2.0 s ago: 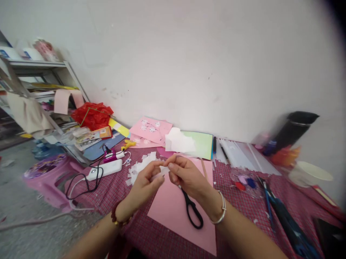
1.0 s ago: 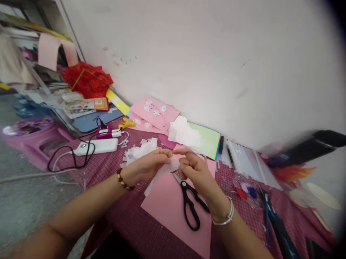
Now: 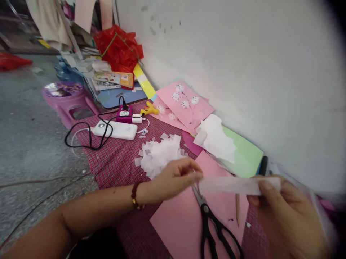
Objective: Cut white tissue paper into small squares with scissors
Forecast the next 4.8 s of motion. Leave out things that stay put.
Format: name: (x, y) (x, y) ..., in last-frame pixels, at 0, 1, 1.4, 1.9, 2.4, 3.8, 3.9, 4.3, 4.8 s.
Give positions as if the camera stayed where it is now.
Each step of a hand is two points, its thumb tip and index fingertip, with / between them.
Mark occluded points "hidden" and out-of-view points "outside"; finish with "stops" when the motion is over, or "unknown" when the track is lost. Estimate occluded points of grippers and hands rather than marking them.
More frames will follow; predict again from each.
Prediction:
white tissue paper strip: (238, 186) (202, 168) (202, 169) (208, 174) (208, 178) (209, 189) (209, 189) (204, 192) (205, 175)
left hand: (201, 172)/(198, 172) (206, 163)/(198, 158) (206, 177)/(207, 169) (200, 171)/(205, 178) (205, 176)/(204, 179) (212, 181)/(217, 177) (211, 180)/(216, 178) (209, 175)/(209, 178) (200, 172)/(201, 176)

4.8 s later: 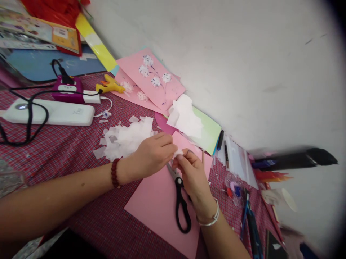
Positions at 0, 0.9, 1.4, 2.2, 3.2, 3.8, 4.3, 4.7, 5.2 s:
white tissue paper strip: (177, 153) (200, 152) (178, 146) (169, 147) (179, 155) (173, 164) (175, 162) (181, 162) (114, 146)
left hand: (173, 151)/(174, 155) (143, 105)/(138, 104) (177, 143)/(177, 140) (173, 135)/(168, 146) (179, 152)/(176, 161) (176, 158)/(169, 164) (177, 156)/(183, 158) (184, 162)/(178, 166) (124, 146)/(123, 148)
right hand: (177, 154)/(177, 160) (225, 158)/(227, 165) (190, 168)/(187, 156) (179, 165)/(177, 143) (184, 154)/(184, 159) (180, 158)/(179, 162) (187, 156)/(187, 163) (192, 151)/(192, 156) (186, 210)/(187, 192)

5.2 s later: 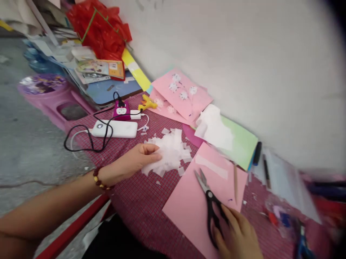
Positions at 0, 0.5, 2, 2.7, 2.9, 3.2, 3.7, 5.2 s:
black-handled scissors: (212, 206) (214, 205) (181, 212) (182, 209) (183, 208) (185, 200) (187, 203) (183, 207)
white tissue paper strip: (158, 158) (150, 165) (155, 180) (158, 178) (159, 177) (159, 176) (157, 160) (161, 174)
left hand: (166, 159)/(164, 160) (153, 162)/(156, 162) (159, 177)/(158, 183) (163, 176)/(160, 182) (164, 175)/(159, 182) (160, 179)/(159, 186) (156, 166)/(157, 172) (161, 176)/(159, 186)
right hand: (217, 226)/(218, 207) (219, 234)/(206, 205) (187, 243)/(175, 201) (185, 228)/(177, 198) (184, 223)/(176, 197) (184, 210)/(174, 192) (192, 221)/(177, 196) (183, 227)/(172, 196)

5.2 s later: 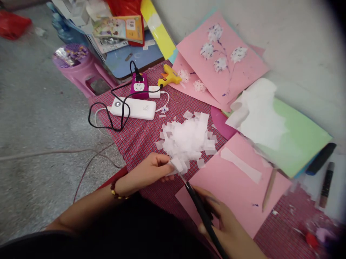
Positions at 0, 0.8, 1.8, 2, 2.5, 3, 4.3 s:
black-handled scissors: (197, 202) (216, 222) (223, 221) stops
white tissue paper strip: (177, 165) (163, 147) (210, 173) (211, 168) (208, 173) (212, 171) (216, 171)
left hand: (178, 167)/(174, 177) (163, 152)/(170, 152) (213, 172)/(210, 172) (214, 167)/(210, 168) (208, 171)/(208, 175) (210, 167)/(203, 172) (205, 167)/(213, 171)
right hand: (196, 223)/(187, 188) (225, 239)/(218, 208) (216, 176)/(214, 181) (214, 172)/(213, 172) (212, 169)/(211, 173) (214, 170)/(213, 174) (217, 178)/(211, 183)

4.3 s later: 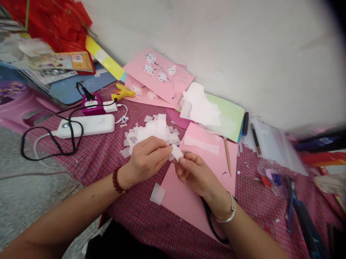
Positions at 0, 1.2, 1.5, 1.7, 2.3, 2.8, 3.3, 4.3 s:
small white tissue square: (157, 194) (157, 194) (157, 194) (157, 194) (157, 194) (157, 194) (156, 189) (165, 189)
left hand: (167, 152)/(173, 152) (170, 148)/(169, 156) (173, 157)/(175, 160) (174, 156)/(176, 159) (176, 156)/(175, 159) (150, 139)/(153, 139) (152, 134)/(156, 131) (168, 158)/(168, 160)
right hand: (179, 157)/(178, 165) (179, 156)/(175, 163) (178, 158)/(177, 172) (180, 159)/(176, 168) (175, 157)/(176, 157) (168, 184)/(159, 179) (160, 186)/(159, 193) (179, 188)/(164, 180)

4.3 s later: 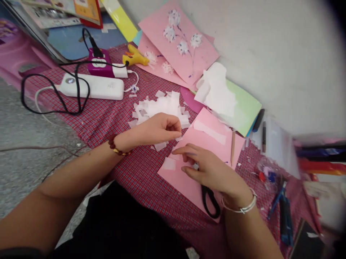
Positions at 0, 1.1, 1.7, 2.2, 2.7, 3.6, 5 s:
small white tissue square: (170, 164) (166, 156) (185, 142) hidden hidden hidden hidden
small white tissue piece: hidden hidden hidden (159, 143) (169, 141) (184, 137) (174, 95)
left hand: (179, 136)/(179, 138) (182, 129)/(176, 135) (184, 140)/(182, 141) (167, 113)/(168, 117) (170, 107)/(170, 111) (165, 116)/(147, 113) (176, 97)/(168, 100)
right hand: (184, 166)/(170, 156) (171, 155)/(169, 160) (192, 142)/(189, 143) (169, 151)/(160, 144) (174, 139)/(176, 148) (184, 139)/(186, 144) (185, 98)/(180, 101)

